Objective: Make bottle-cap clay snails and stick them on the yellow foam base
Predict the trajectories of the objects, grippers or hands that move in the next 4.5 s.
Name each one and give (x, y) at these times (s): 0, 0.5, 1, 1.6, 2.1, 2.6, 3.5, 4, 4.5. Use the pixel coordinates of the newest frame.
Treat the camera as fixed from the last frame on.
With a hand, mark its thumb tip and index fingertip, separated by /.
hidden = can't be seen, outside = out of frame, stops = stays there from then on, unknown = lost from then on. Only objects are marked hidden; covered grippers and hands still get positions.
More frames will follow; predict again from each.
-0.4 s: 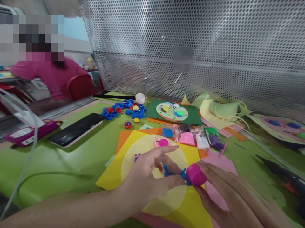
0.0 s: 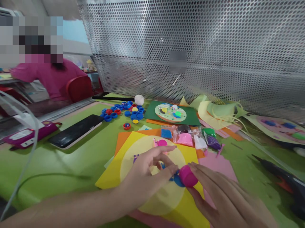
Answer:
blue clay snail with magenta bottle-cap shell: (186, 176) (184, 177) (185, 174) (188, 170) (187, 172) (186, 173) (197, 158) (205, 168) (210, 175)
left hand: (177, 165)/(174, 149) (176, 164)/(174, 150) (176, 162)/(174, 151) (185, 186)/(175, 151) (182, 181)/(175, 149) (181, 177)/(170, 145) (169, 151)/(164, 134) (152, 140)/(153, 139) (148, 143)/(151, 145)
right hand: (199, 183)/(189, 174) (202, 184)/(189, 173) (199, 182)/(189, 176) (199, 177)/(195, 162) (198, 181)/(195, 167) (200, 183)/(194, 173) (203, 166)/(203, 156) unknown

